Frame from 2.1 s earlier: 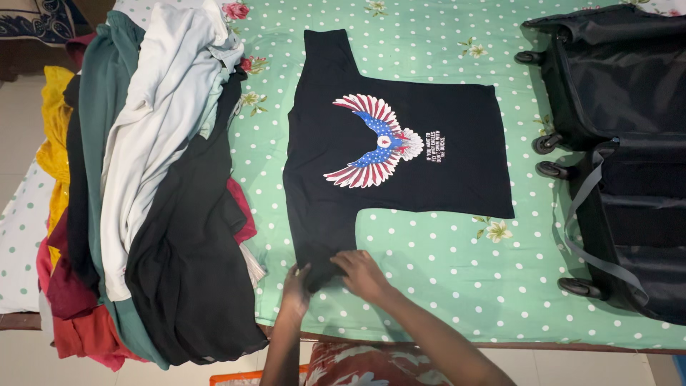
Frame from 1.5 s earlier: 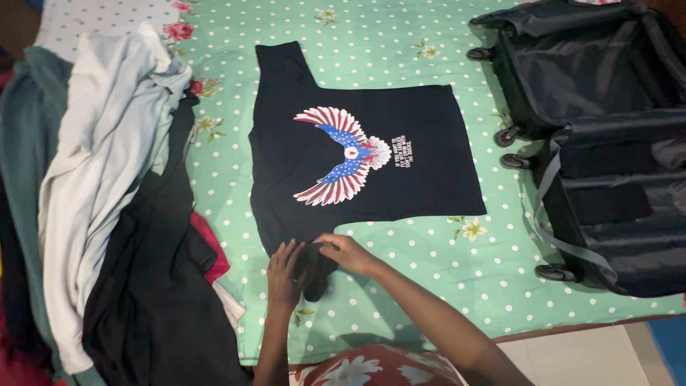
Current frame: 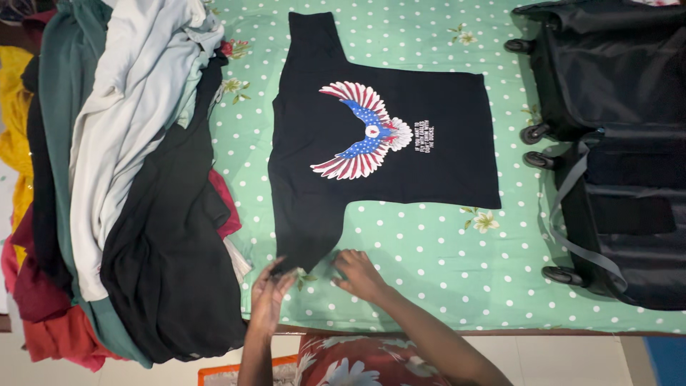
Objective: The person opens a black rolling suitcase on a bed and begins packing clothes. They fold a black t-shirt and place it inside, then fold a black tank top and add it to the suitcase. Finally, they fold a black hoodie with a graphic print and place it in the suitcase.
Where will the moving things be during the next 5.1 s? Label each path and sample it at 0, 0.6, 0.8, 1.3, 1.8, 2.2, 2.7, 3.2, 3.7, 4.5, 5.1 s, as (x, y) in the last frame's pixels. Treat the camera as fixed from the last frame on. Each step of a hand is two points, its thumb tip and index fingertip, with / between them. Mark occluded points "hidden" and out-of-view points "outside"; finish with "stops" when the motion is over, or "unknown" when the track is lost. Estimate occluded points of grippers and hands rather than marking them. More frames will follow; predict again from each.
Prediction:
black t-shirt with eagle print: (378, 136) (378, 132) (380, 136) (370, 124) (374, 119) (365, 112) (371, 105) (376, 111) (373, 105) (375, 111) (370, 112)
left hand: (277, 277)/(281, 261) (285, 181)/(276, 173) (283, 157)/(278, 156) (268, 95)/(269, 94) (283, 58)/(281, 57) (286, 34)/(283, 33) (288, 54)/(279, 55) (279, 150)/(290, 145) (285, 142)/(285, 136) (286, 96)/(281, 98) (284, 159)/(289, 164)
right hand: (335, 281)/(333, 266) (447, 201)/(445, 198) (481, 192)/(478, 198) (495, 172)/(505, 169) (487, 151)/(483, 148) (485, 125)/(486, 127) (394, 102)/(387, 105) (328, 119)/(324, 123) (336, 138)/(341, 123) (331, 109)/(338, 115) (454, 164)/(449, 163)

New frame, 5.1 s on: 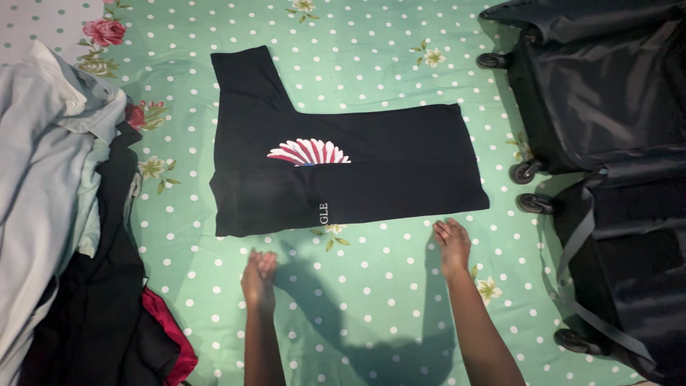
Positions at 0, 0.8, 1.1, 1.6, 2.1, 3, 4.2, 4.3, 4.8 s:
black t-shirt with eagle print: (345, 169) (355, 201) (364, 249) (368, 265) (359, 264) (350, 272) (372, 298) (372, 299) (379, 308)
left hand: (252, 256)/(260, 252) (241, 266)/(231, 256) (246, 325)/(234, 313) (235, 332)/(223, 330) (206, 286)/(198, 282) (255, 157)/(233, 149) outside/(199, 383) outside outside
right hand: (453, 224)/(446, 221) (508, 214)/(491, 208) (521, 264)/(505, 255) (527, 288)/(533, 280) (485, 208)/(484, 198) (456, 190)/(454, 185) (502, 277)/(502, 273) (502, 286)/(502, 281) (447, 312)/(451, 296)

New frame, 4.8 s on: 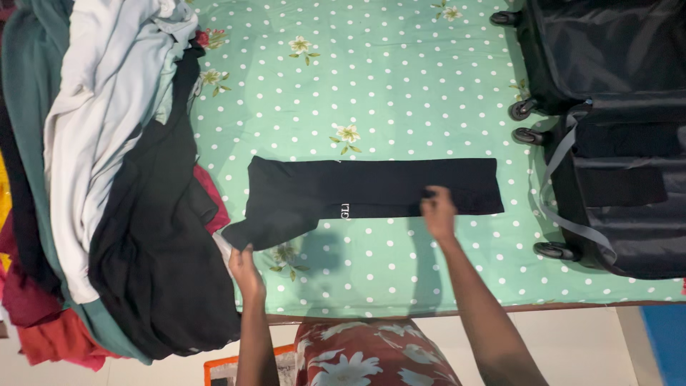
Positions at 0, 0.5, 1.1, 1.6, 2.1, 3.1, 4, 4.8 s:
left hand: (249, 246)/(250, 236) (240, 213)/(245, 200) (252, 153)/(254, 142) (279, 180)/(264, 161) (278, 150)/(269, 148) (271, 193)/(271, 191) (278, 190)/(269, 175) (310, 214)/(308, 179)
right hand: (426, 202)/(431, 189) (293, 205)/(296, 213) (308, 167)/(303, 148) (318, 168)/(314, 149) (314, 154)/(323, 156) (320, 188)/(315, 186) (315, 189)/(314, 172) (419, 205)/(414, 178)

